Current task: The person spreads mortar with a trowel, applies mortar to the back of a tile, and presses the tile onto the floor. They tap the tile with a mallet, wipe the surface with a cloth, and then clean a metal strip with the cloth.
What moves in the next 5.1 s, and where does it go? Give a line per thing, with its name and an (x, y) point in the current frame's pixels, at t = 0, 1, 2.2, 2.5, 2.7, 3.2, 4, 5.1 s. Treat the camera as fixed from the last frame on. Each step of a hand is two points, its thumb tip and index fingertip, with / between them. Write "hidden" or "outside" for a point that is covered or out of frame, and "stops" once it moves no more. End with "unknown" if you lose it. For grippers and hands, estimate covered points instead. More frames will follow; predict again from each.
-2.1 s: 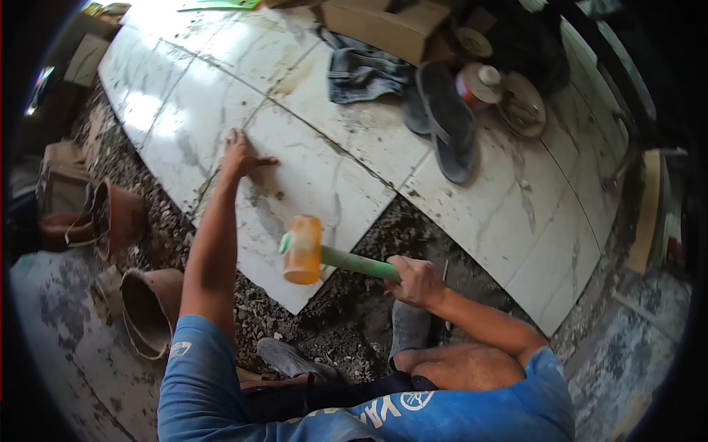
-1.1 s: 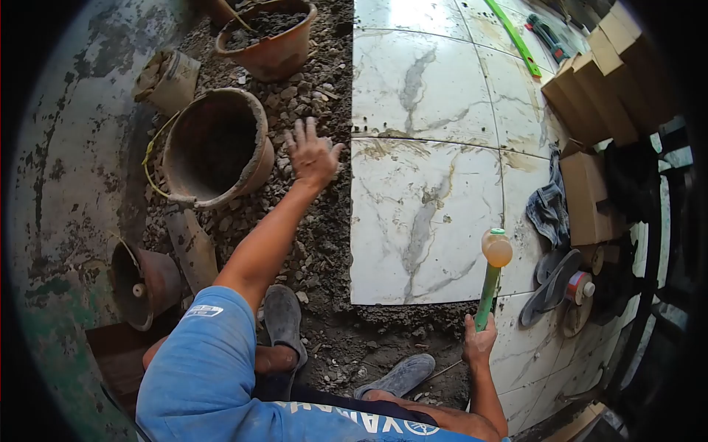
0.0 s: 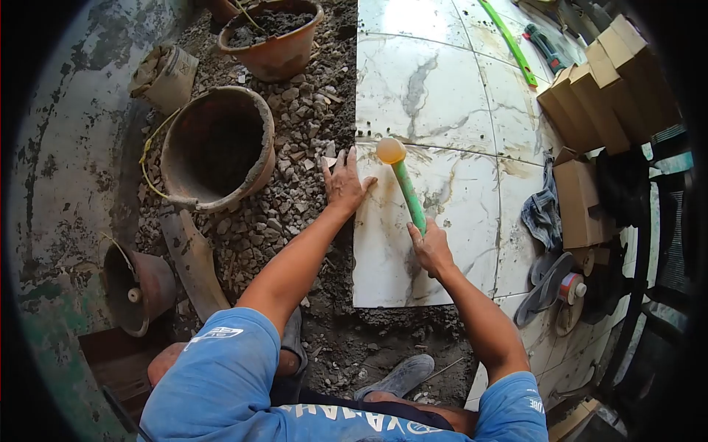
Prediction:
rubber mallet with green handle: (405, 186) (394, 284) (489, 245) (480, 273) (480, 291) (489, 314) (512, 366) (503, 377)
left hand: (375, 180)/(351, 149) (367, 194)/(362, 135) (367, 192)/(369, 135) (366, 191)/(369, 135) (366, 191)/(370, 135) (368, 193)/(371, 136) (424, 202)/(426, 148) (428, 129)/(419, 124)
right hand: (412, 226)/(423, 228) (404, 326)/(401, 333) (487, 275)/(491, 281) (478, 312)/(484, 316) (477, 327)/(483, 330) (481, 347)/(484, 351) (493, 382)/(496, 389) (535, 368)/(547, 371)

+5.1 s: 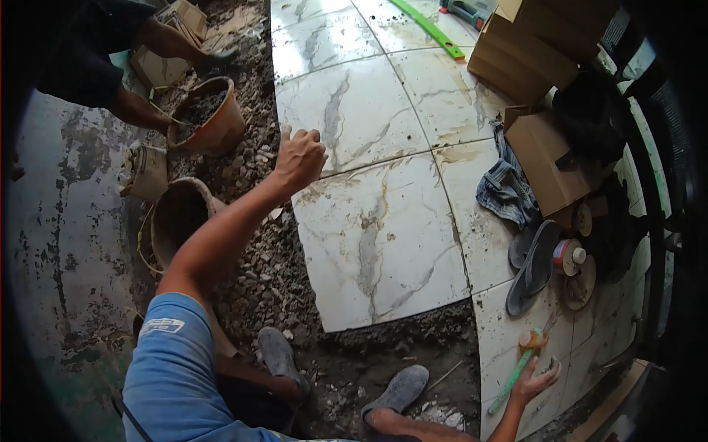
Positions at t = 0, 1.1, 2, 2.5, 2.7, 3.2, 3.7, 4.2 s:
small bucket with a trowel inside: (154, 343) (154, 343) (140, 336) hidden hidden hidden hidden hidden
left hand: (324, 161)/(315, 160) (122, 328)/(118, 310) (126, 335)/(125, 333) unknown
right hand: (536, 360)/(554, 360) (487, 420)/(498, 421) outside unknown

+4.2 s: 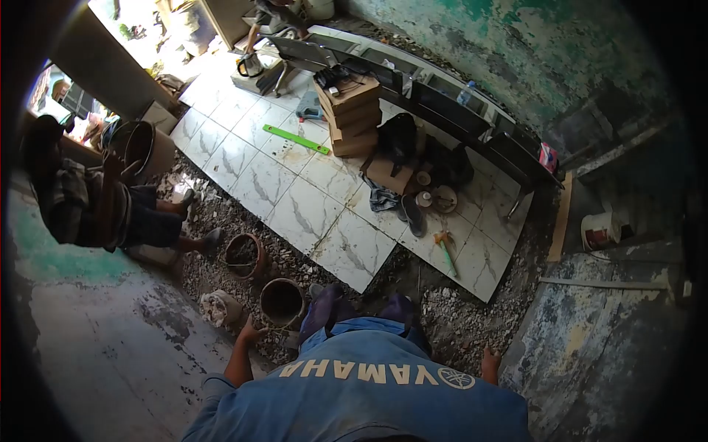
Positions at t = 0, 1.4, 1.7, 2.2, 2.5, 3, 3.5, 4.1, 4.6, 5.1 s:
left hand: (268, 330)/(247, 312) (198, 160)/(187, 166) (195, 151)/(183, 161) (198, 145)/(191, 150) (188, 85)/(185, 91) (188, 70)/(186, 74) (180, 67)/(179, 70) outside outside outside
right hand: (486, 345)/(494, 349) (335, 67)/(343, 65) (308, 28)/(315, 23) (275, 33)/(284, 26) (272, 42)/(284, 37) (268, 37)/(282, 36) (271, 38)/(282, 36) (287, 38)/(294, 40) (332, 1)/(332, 4) (310, 39)/(313, 43)

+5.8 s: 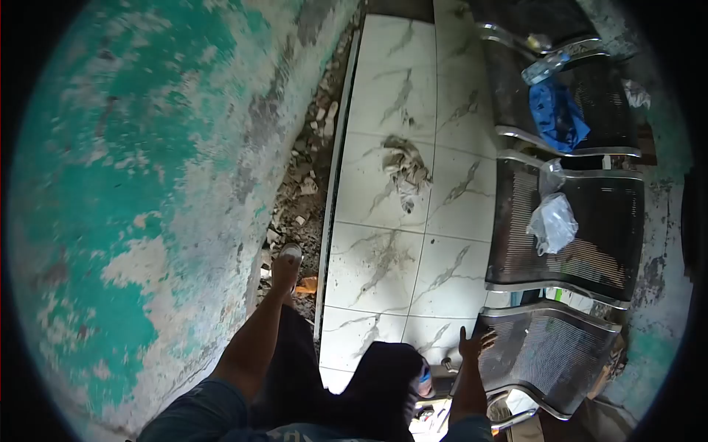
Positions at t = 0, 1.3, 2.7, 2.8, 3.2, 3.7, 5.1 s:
long silver metal strip: (335, 171) (417, 220) hidden hidden hidden hidden outside
dirty beige cloth: (406, 171) (580, 360) outside outside outside outside outside
left hand: (299, 260)/(293, 263) (491, 286)/(467, 277) unknown
right hand: (462, 329)/(490, 328) (563, 381)/(589, 354) outside outside outside outside outside

